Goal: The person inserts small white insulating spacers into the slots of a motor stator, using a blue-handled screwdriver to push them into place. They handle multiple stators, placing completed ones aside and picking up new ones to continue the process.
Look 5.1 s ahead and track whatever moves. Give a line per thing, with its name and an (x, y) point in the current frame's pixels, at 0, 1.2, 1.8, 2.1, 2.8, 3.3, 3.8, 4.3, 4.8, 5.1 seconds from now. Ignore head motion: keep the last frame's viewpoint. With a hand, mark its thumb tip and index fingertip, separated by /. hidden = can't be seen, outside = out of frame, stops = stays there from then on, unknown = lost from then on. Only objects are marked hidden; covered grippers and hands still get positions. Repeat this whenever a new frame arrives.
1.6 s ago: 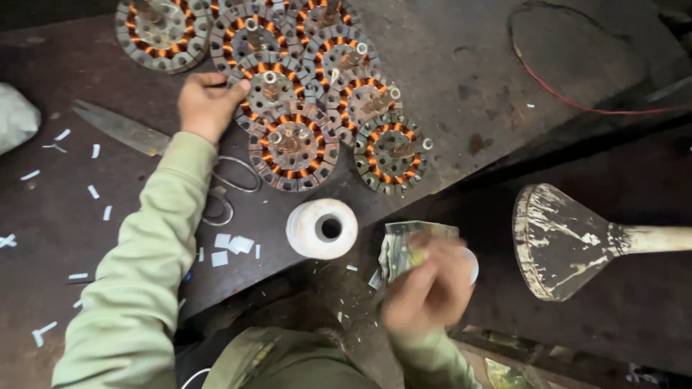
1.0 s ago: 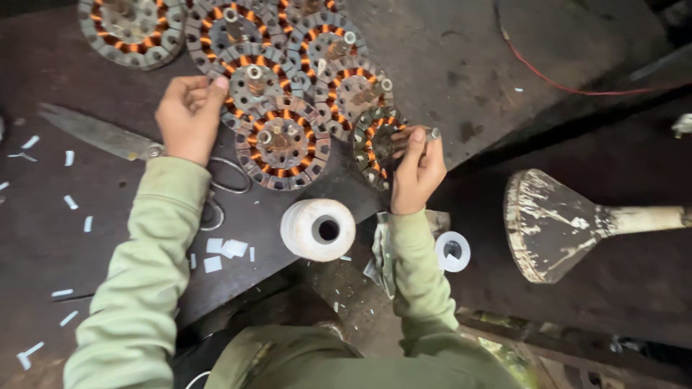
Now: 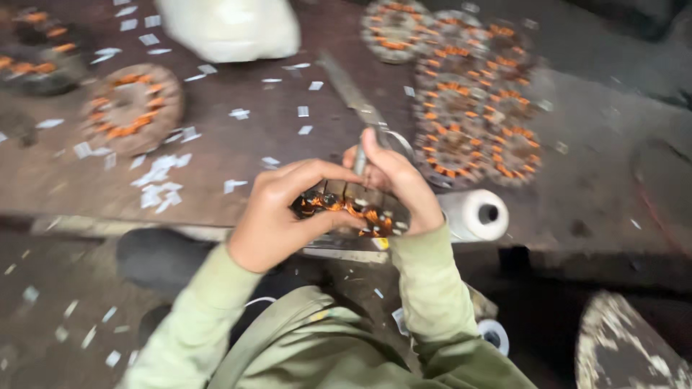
dark stator with copper windings and metal shaft: (348, 207) (298, 196) (287, 197) (291, 197) (285, 197) (285, 200) (289, 196) (296, 196) (303, 191) (295, 195)
blue-handled screwdriver: hidden hidden (383, 175) (400, 189) (354, 169) (352, 169) (334, 168) (362, 176) (345, 181) (331, 186)
left hand: (364, 223)/(364, 179) (302, 211)/(280, 175) (307, 200)/(292, 184) (312, 204)/(293, 184) (312, 203)/(291, 181) (312, 204)/(290, 182) (312, 202)/(290, 182) (319, 203)/(300, 183) (308, 202)/(297, 185) (317, 205)/(287, 181)
right hand: (376, 133)/(351, 161) (339, 203)/(345, 189) (417, 184)/(422, 180) (460, 191)/(455, 183) (390, 154)/(407, 156) (380, 147)/(398, 153) (346, 149)/(373, 151) (384, 160)/(398, 150) (259, 268)/(232, 247) (331, 180)/(347, 156)

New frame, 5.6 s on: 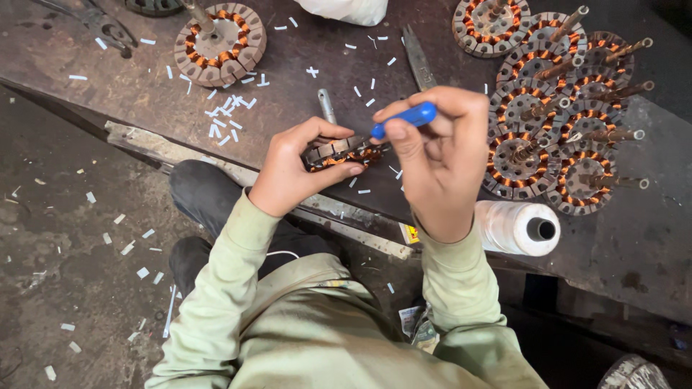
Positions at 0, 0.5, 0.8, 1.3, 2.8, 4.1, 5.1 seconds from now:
dark stator with copper windings and metal shaft: (342, 152) (329, 145) (336, 147) (335, 146) (348, 128) (342, 123) (347, 144)
blue-handled screwdriver: (387, 128) (399, 146) (460, 149) (424, 141) (444, 101) (403, 92) (403, 92)
left hand: (356, 169)/(344, 137) (336, 156)/(320, 134) (341, 165)/(328, 141) (342, 167)/(331, 141) (358, 121)/(340, 110) (348, 108)/(328, 102) (354, 157)/(357, 133)
right hand: (392, 123)/(419, 108) (437, 144)/(450, 136) (499, 157)/(507, 152) (466, 133)/(466, 130) (458, 102)/(461, 90) (442, 184)/(440, 172) (390, 161)/(383, 150)

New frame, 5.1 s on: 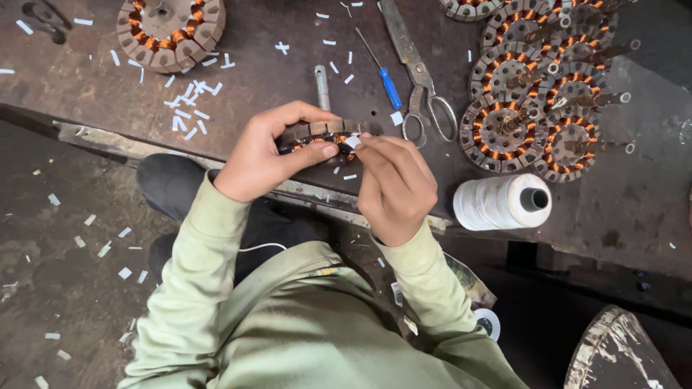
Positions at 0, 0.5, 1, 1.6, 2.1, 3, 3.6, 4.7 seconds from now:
dark stator with copper windings and metal shaft: (322, 138) (324, 139) (331, 136) (326, 142) (323, 143) (336, 143) (323, 147) (340, 170)
small white insulating spacer: (353, 142) (350, 149) (352, 142) (357, 152) (357, 156) (360, 146) (336, 154) (351, 164)
left hand: (331, 152)/(332, 124) (337, 155)/(337, 126) (344, 152)/(342, 124) (344, 160)/(343, 129) (341, 160)/(342, 130) (350, 157)/(354, 129) (340, 165)/(327, 133) (342, 186)/(331, 151)
right hand: (371, 156)/(363, 145) (366, 155)/(364, 151) (371, 161)/(359, 144) (374, 162)/(368, 156) (372, 165)/(371, 161) (371, 176)/(364, 156) (342, 174)/(371, 120) (345, 192)/(373, 149)

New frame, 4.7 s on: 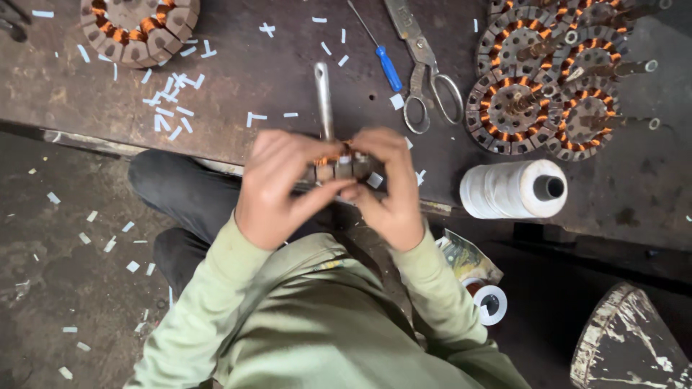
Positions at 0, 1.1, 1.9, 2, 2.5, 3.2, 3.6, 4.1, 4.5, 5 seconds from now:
dark stator with copper windings and metal shaft: (333, 166) (301, 110) (297, 114) (296, 115) (296, 114) (310, 115) (295, 121) (296, 159) (296, 166) (300, 165)
small white insulating spacer: (375, 179) hidden (335, 112) (332, 114) (323, 125) (333, 116) (321, 115) (311, 146) (304, 169) (312, 168)
left hand: (336, 183)/(322, 147) (304, 129)/(299, 87) (304, 130)/(297, 94) (305, 129)/(298, 94) (304, 128)/(295, 92) (323, 126)/(311, 92) (324, 137)/(300, 93) (308, 177)/(289, 144) (305, 190)/(286, 153) (315, 188)/(292, 155)
right hand: (340, 190)/(368, 141) (377, 197)/(359, 175) (341, 120)/(349, 111) (340, 121)/(344, 115) (335, 128)/(335, 123) (351, 140)/(334, 125) (339, 130)/(342, 103) (302, 182)/(319, 135) (297, 199)/(319, 149) (308, 206)/(326, 145)

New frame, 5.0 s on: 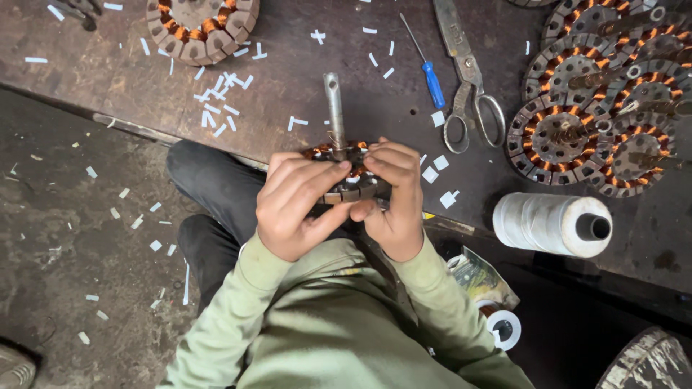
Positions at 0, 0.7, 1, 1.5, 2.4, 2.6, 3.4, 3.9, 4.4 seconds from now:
dark stator with copper windings and metal shaft: (344, 176) (356, 147) (372, 139) (362, 137) (349, 127) (348, 126) (372, 128) (364, 133) (353, 133)
small white insulating spacer: (438, 118) (438, 118) (443, 121) (449, 119) (375, 137) (374, 137) (384, 138) (390, 139) (383, 139)
left hand: (355, 200)/(340, 166) (372, 164)/(348, 128) (383, 161)/(373, 118) (364, 147)/(369, 115) (354, 139)/(354, 111) (354, 140)/(354, 113) (366, 144)/(373, 110) (359, 153)/(364, 112) (368, 142)/(366, 114)
right hand: (347, 217)/(371, 159) (451, 152)/(458, 145) (435, 127)/(451, 119) (453, 114)/(455, 112) (391, 151)/(382, 139) (392, 150)/(384, 143) (388, 147)/(382, 135) (406, 158)/(390, 144) (400, 142)/(392, 139)

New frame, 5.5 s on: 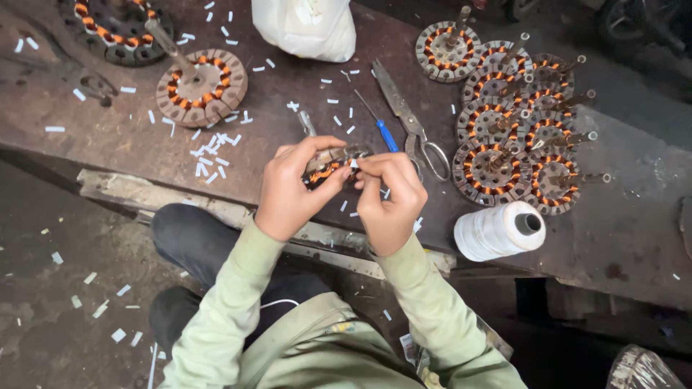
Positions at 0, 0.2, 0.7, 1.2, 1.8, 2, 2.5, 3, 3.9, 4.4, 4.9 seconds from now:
dark stator with copper windings and metal shaft: (333, 163) (329, 169) (328, 168) (324, 166) (322, 174) (312, 180) (317, 204) (330, 204) (339, 174) stops
left hand: (345, 171)/(339, 148) (346, 173)/(339, 150) (345, 174)/(338, 150) (343, 177)/(337, 147) (346, 186)/(332, 159) (333, 192)/(323, 171) (325, 220)/(317, 194) (332, 216)/(318, 187) (336, 184)/(335, 160) (332, 172)/(326, 151) (332, 173)/(325, 154)
right hand: (370, 166)/(362, 163) (370, 168)/(362, 166) (365, 171)/(360, 169) (360, 174)/(348, 166) (358, 180)/(352, 173) (341, 187)/(353, 152) (325, 220)/(334, 185) (324, 235)/(349, 185) (348, 191)/(352, 175) (404, 202)/(403, 192) (403, 205)/(402, 195)

